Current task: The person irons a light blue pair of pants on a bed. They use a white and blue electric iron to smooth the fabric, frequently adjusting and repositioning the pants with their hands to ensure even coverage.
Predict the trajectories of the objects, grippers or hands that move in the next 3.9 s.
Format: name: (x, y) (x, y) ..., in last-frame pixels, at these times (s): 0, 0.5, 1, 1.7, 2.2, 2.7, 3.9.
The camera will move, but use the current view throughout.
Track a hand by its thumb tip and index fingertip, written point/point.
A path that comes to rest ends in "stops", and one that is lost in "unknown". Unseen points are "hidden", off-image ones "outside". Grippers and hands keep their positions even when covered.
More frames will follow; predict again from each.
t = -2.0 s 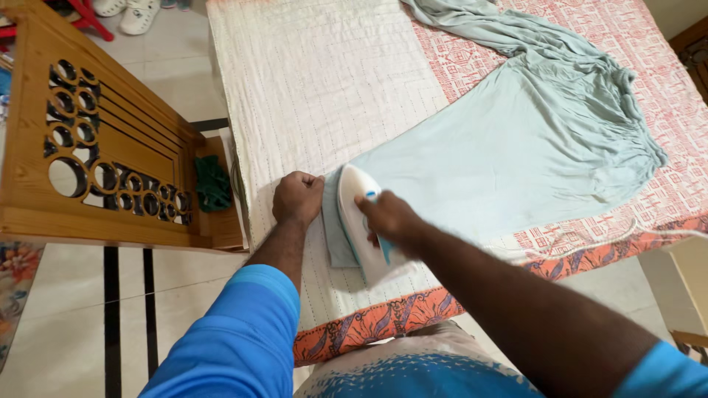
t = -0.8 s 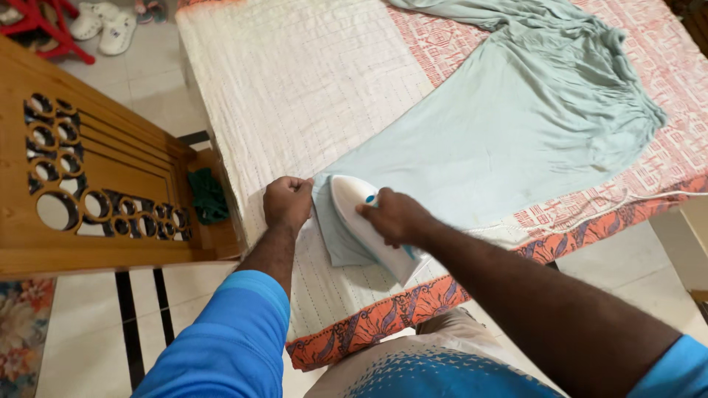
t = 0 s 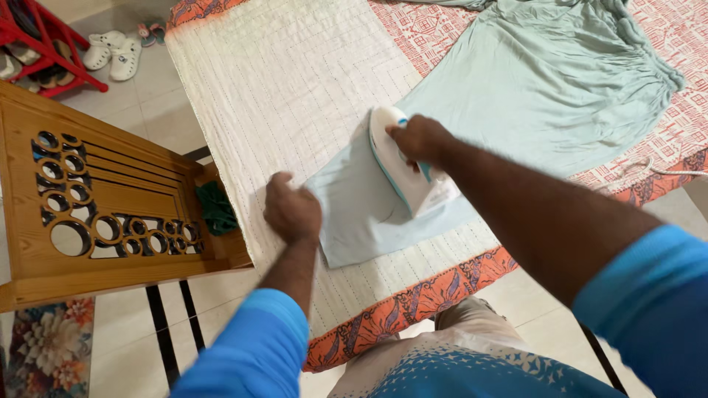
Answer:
white and blue electric iron: (407, 163) (472, 186) (583, 173) (513, 131) (511, 120) (495, 116) (433, 150)
left hand: (303, 186)/(287, 174) (387, 198)/(369, 163) (388, 196)/(370, 161) (457, 163)/(436, 127) (453, 165)/(429, 129) (451, 172)/(431, 132) (384, 173)/(354, 146)
right hand: (387, 130)/(408, 155) (466, 160)/(484, 181) (590, 140)/(603, 177) (504, 105)/(521, 136) (503, 91)/(517, 125) (480, 84)/(499, 114) (412, 128)/(439, 128)

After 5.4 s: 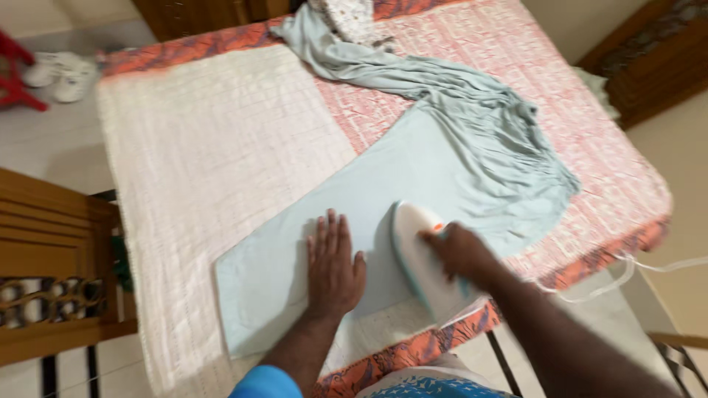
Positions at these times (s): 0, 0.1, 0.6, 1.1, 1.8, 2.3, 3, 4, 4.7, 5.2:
white and blue electric iron: (431, 263) (429, 273) (503, 253) (547, 250) (572, 242) (516, 205) (490, 184) (572, 189) (533, 129) (522, 122)
left hand: (360, 254)/(339, 218) (374, 261)/(356, 223) (374, 270)/(359, 231) (377, 269)/(360, 229) (376, 265)/(359, 224) (466, 237)/(450, 201) (453, 251)/(432, 214) (456, 250)/(434, 213) (508, 201)/(486, 169) (516, 200)/(489, 167)
right hand: (420, 236)/(441, 254) (414, 242)/(440, 254) (502, 223)/(514, 255) (552, 222)/(556, 263) (594, 207)/(592, 233) (506, 182)/(523, 203) (475, 153)/(489, 178) (573, 157)/(590, 188) (516, 118)/(529, 115) (508, 112)/(517, 105)

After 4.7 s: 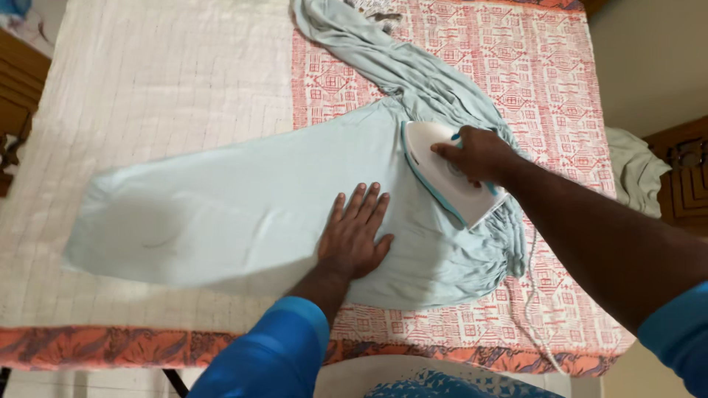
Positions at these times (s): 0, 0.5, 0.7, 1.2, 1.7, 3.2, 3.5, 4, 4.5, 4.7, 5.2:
white and blue electric iron: (451, 172) (446, 162) (446, 178) (402, 157) (376, 131) (370, 99) (494, 197) (601, 159) (580, 209) (571, 205) (571, 205)
light blue pants: (371, 177) (371, 177) (371, 177) (371, 177) (371, 177) (371, 177) (371, 177) (367, 184) (356, 199) (348, 196) (321, 219)
left hand: (388, 238)/(382, 196) (392, 240)/(380, 196) (391, 240)/(378, 196) (385, 240)/(371, 200) (317, 237)/(295, 204) (194, 242)/(153, 211) (191, 241)/(152, 210) (291, 164)/(263, 121) (228, 206)/(222, 212) (228, 210)/(228, 215) (204, 232)/(198, 216)
right hand: (431, 153)/(458, 156) (433, 144)/(457, 141) (429, 155)/(453, 149) (374, 141)/(405, 137) (344, 116)/(368, 99) (329, 80)/(362, 93) (464, 187)/(481, 160) (604, 185)/(616, 179) (566, 229)/(604, 231) (490, 252)/(515, 247) (471, 296)/(485, 296)

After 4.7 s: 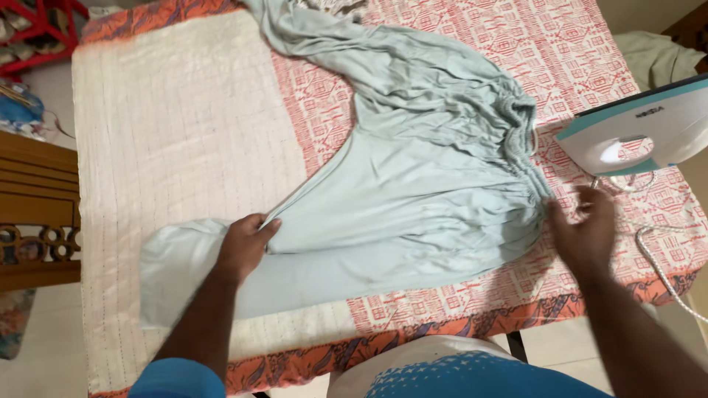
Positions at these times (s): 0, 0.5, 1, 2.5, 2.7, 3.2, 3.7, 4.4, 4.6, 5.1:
white and blue electric iron: (636, 130) (636, 130) (619, 154) (461, 195) (406, 175) (395, 196) (409, 251) (355, 215) (385, 192) (443, 202)
light blue pants: (387, 182) (366, 211) (364, 228) (364, 228) (364, 228) (364, 228) (329, 206) (338, 209) (336, 218) (337, 208)
left hand: (279, 223)/(279, 227) (264, 247)/(254, 234) (428, 301)/(431, 250) (452, 302)/(446, 262) (450, 307)/(445, 264) (407, 327)/(391, 282) (306, 238)/(286, 224) (279, 206)/(268, 208) (278, 206)/(267, 208) (270, 205)/(263, 209)
right hand: (551, 205)/(578, 193) (540, 255)/(555, 252) (613, 194)/(631, 182) (430, 191)/(458, 170) (378, 171)/(417, 171) (363, 188)/(399, 192) (377, 238)/(416, 235) (319, 197)/(360, 192) (351, 186)/(384, 167) (411, 195)/(444, 174)

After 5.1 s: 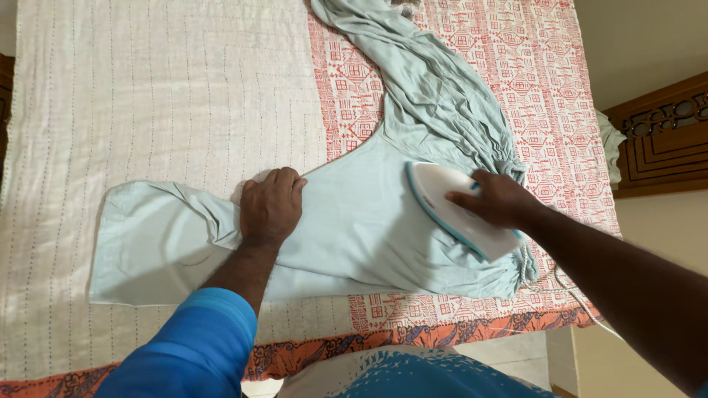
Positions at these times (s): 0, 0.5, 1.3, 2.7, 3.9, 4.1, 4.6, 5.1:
white and blue electric iron: (462, 210) (442, 192) (576, 231) (460, 227) (398, 189) (419, 200) (428, 174) (608, 173)
light blue pants: (382, 199) (378, 203) (413, 217) (399, 233) (392, 212) (392, 201) (392, 212) (395, 204)
left hand: (304, 181)/(293, 184) (302, 184)/(293, 184) (315, 245)/(294, 244) (453, 322)/(447, 282) (324, 238)/(315, 246) (322, 235)/(311, 244) (325, 249)/(312, 255) (313, 259)/(296, 261)
right hand: (450, 199)/(474, 184) (421, 177)/(449, 165) (577, 229)/(582, 216) (431, 217)/(451, 194) (372, 181)/(397, 159) (395, 196)/(416, 174) (398, 153)/(423, 152) (585, 185)/(585, 177)

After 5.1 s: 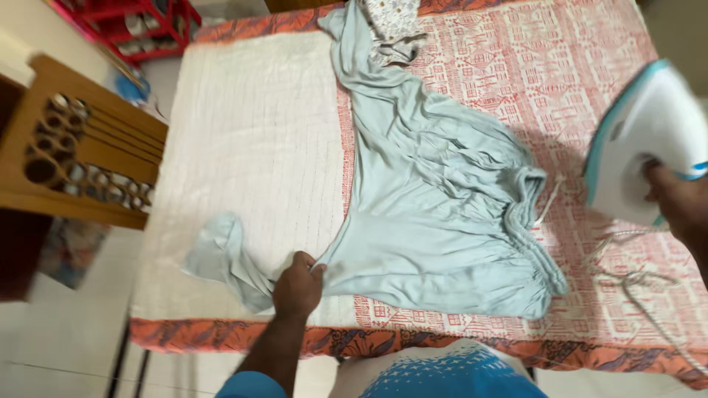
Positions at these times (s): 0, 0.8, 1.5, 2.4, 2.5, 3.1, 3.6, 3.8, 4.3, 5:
white and blue electric iron: (647, 149) (644, 187) (644, 187) (644, 187) (644, 187) (644, 187) (644, 187) (644, 187) (644, 187) hidden
light blue pants: (409, 216) (413, 210) (411, 242) (461, 244) (462, 243) (436, 220) (400, 235) (410, 249) (413, 236) (409, 200)
left hand: (323, 265)/(311, 267) (350, 299)/(345, 292) (270, 264)/(261, 253) (380, 244)/(389, 247) (346, 175)/(353, 184) (293, 114)/(287, 116) (202, 237)/(202, 225) (209, 266)/(215, 264) (215, 201)/(206, 203) (196, 175)/(191, 175)
right hand: (632, 168)/(641, 159) (563, 245)/(594, 218) (550, 337)/(585, 306) (486, 385)/(479, 360) (481, 384)/(479, 360) (499, 301)/(530, 296) (542, 266)/(581, 255) (552, 239)/(585, 242) (570, 155)/(601, 149) (529, 100)/(559, 98)

